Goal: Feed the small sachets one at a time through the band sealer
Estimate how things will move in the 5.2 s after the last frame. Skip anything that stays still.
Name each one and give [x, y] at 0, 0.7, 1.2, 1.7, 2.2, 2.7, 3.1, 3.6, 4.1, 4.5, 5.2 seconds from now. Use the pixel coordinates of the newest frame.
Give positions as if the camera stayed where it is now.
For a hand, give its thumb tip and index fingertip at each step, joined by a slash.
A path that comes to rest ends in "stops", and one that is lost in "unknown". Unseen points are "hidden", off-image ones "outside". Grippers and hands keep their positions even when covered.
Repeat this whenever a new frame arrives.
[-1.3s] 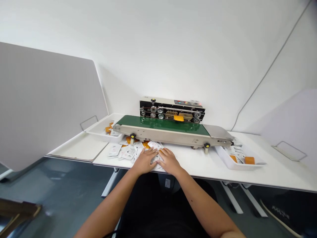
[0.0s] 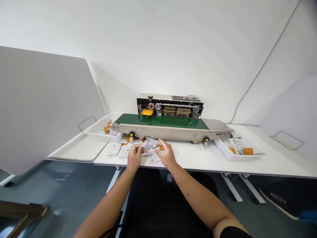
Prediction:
white printed sachet: [149, 144] [169, 119] [189, 116] [168, 116] [168, 116] [168, 116] [168, 116] [168, 116] [168, 116] hidden hidden
white printed sachet: hidden hidden hidden hidden [155, 154] [157, 151] [157, 149] [158, 150] [162, 148] [168, 142] [157, 153]
left hand: [142, 147]/[142, 149] [146, 150]/[146, 149] [147, 151]/[147, 149] [149, 152]/[150, 150] [159, 158]/[158, 148] [159, 158]/[157, 147] [157, 155]/[156, 147] [156, 154]/[155, 146] [155, 151]/[153, 143] [156, 154]/[154, 144] [153, 153]/[154, 149]
right hand: [156, 149]/[156, 143] [181, 122]/[180, 121] [195, 116]/[196, 116] [163, 149]/[162, 140] [159, 156]/[157, 149] [159, 158]/[155, 147] [159, 158]/[156, 146] [159, 159]/[156, 147] [163, 152]/[161, 142] [172, 144]/[171, 137] [162, 151]/[161, 149]

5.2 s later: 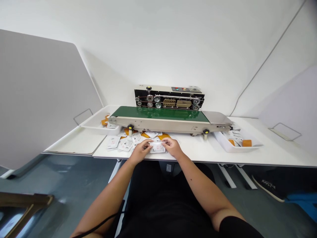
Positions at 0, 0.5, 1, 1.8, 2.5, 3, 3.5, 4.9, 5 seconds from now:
white printed sachet: [157, 146] [159, 143] [203, 108] [173, 104] [173, 104] [173, 104] [173, 104] hidden hidden
white printed sachet: hidden hidden hidden [154, 149] [158, 147] [159, 149] [155, 139] [192, 107] [188, 106]
left hand: [152, 146]/[153, 142] [151, 147]/[150, 142] [150, 146]/[148, 140] [158, 154]/[159, 145] [150, 148]/[152, 146] [150, 148]/[149, 149] [148, 145]/[145, 146] [149, 147]/[149, 146] [149, 148]/[149, 147]
right hand: [161, 144]/[160, 142] [170, 139]/[168, 138] [206, 110]/[208, 108] [164, 144]/[163, 135] [157, 149]/[154, 143] [160, 146]/[158, 145] [159, 147]/[159, 141] [194, 109]/[195, 109] [192, 108]/[192, 109]

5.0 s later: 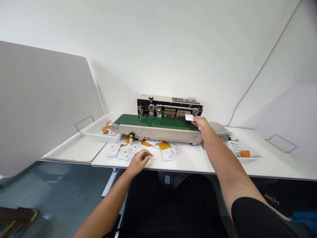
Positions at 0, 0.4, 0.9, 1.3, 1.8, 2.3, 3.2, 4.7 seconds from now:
white printed sachet: [189, 118] [174, 118] [174, 118] [174, 118] [174, 118] [174, 118] hidden hidden
white printed sachet: [167, 155] [167, 155] [158, 161] [158, 157] [157, 159] [154, 153] [199, 118] [164, 115]
left hand: [150, 156]/[150, 155] [153, 159]/[154, 155] [157, 165]/[158, 156] [154, 161]/[154, 153] [150, 156]/[152, 150] [149, 154]/[145, 154] [150, 158]/[150, 156] [150, 157]/[151, 157]
right hand: [192, 118]/[192, 119] [179, 135]/[177, 132] [162, 172]/[158, 161] [163, 156]/[162, 151] [162, 157]/[163, 156] [160, 158]/[159, 153] [200, 120]/[202, 119] [184, 151]/[180, 146]

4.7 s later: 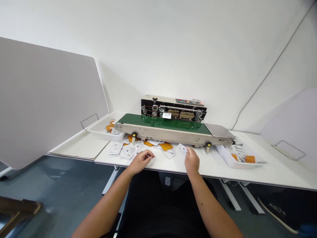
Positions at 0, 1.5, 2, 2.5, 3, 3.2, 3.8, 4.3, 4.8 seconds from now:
white printed sachet: [182, 150] [198, 119] [184, 117] [184, 117] [184, 117] [184, 117] [184, 117] [184, 117] hidden
white printed sachet: [169, 154] [169, 154] [169, 154] [168, 152] [168, 153] [167, 153] [166, 152] [158, 163] [158, 162]
right hand: [186, 153]/[182, 147] [199, 121]/[201, 120] [190, 132]/[189, 129] [171, 156]/[170, 147] [169, 157]/[168, 148] [168, 157]/[167, 152] [170, 153]/[164, 152] [164, 162]/[159, 162] [165, 160]/[159, 157]

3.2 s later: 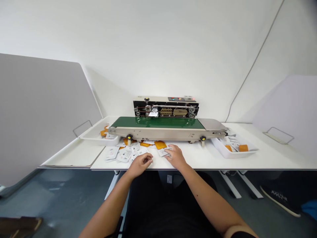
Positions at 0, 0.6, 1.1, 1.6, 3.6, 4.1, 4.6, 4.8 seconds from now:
white printed sachet: [163, 152] [161, 151] [152, 163] [151, 162] [172, 115] [153, 115] stops
white printed sachet: hidden hidden hidden hidden [164, 153] [163, 154] [172, 149] [163, 156]
left hand: [152, 161]/[152, 159] [152, 160]/[152, 158] [150, 159]/[151, 153] [148, 156]/[146, 157] [147, 157]/[147, 156] [147, 158]/[147, 156] [148, 157]/[148, 155] [148, 158]/[149, 153]
right hand: [165, 156]/[164, 151] [166, 152]/[160, 151] [160, 161]/[155, 162] [160, 159]/[154, 157] [178, 118]/[178, 120] [161, 159]/[162, 147] [173, 150]/[170, 147] [166, 151]/[164, 147]

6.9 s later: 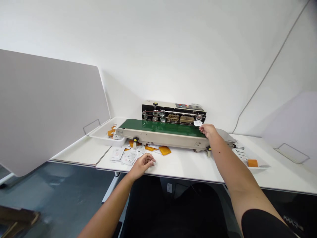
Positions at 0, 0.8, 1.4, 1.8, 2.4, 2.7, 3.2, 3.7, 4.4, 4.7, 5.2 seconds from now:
white printed sachet: [198, 124] [134, 122] [134, 122] [134, 122] [134, 122] [134, 122] [134, 122] hidden hidden hidden hidden
orange sachet: [165, 151] [163, 150] [172, 150] [157, 159] [152, 162] [152, 164] [161, 161] [201, 124] [179, 124] stops
white printed sachet: hidden hidden [159, 153] [159, 153] [159, 153] [159, 153] [159, 153] [159, 153] [159, 153] [157, 155] [163, 170]
left hand: [154, 162]/[152, 160] [153, 162]/[153, 160] [154, 162]/[153, 160] [152, 161]/[154, 161] [151, 159]/[151, 156] [153, 161]/[152, 157] [155, 166]/[154, 159] [153, 164]/[153, 157] [153, 163]/[153, 159] [153, 163]/[153, 161] [159, 177]/[164, 167]
right hand: [199, 125]/[201, 125] [159, 160]/[160, 149] [179, 150]/[177, 147] [164, 154]/[163, 152] [161, 161]/[161, 152] [161, 163]/[161, 154] [169, 159]/[168, 156] [204, 126]/[207, 124] [174, 142]/[171, 137] [155, 164]/[157, 152] [166, 178]/[163, 164]

